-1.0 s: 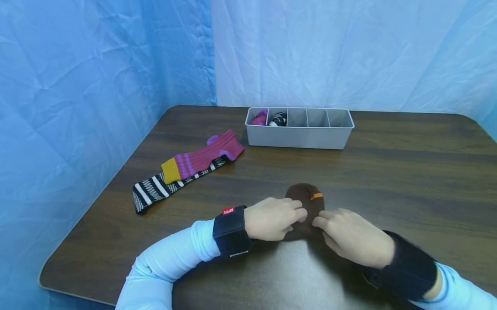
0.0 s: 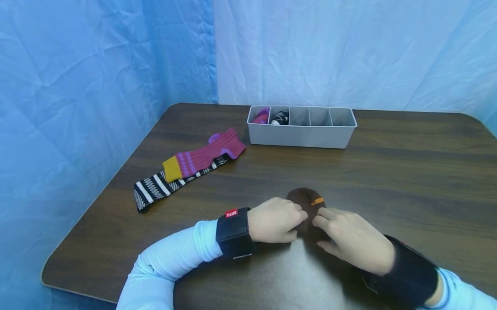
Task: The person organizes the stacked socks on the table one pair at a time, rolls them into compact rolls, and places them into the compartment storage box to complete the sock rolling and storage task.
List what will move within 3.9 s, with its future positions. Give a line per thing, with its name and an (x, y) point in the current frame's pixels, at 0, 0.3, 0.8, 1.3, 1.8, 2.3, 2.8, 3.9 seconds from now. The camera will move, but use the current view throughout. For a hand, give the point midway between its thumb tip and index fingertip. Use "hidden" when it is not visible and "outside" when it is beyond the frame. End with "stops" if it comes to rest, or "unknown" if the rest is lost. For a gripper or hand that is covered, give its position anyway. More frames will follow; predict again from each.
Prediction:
brown socks with orange accents: (309, 214) (307, 221) (308, 224) (310, 222) (310, 228) (309, 226) (305, 219) (323, 218)
left hand: (295, 227) (301, 228) (299, 223) (295, 227) (300, 230) (301, 221) (299, 213) (316, 221)
right hand: (314, 236) (315, 235) (317, 228) (316, 232) (319, 239) (318, 226) (311, 226) (340, 126)

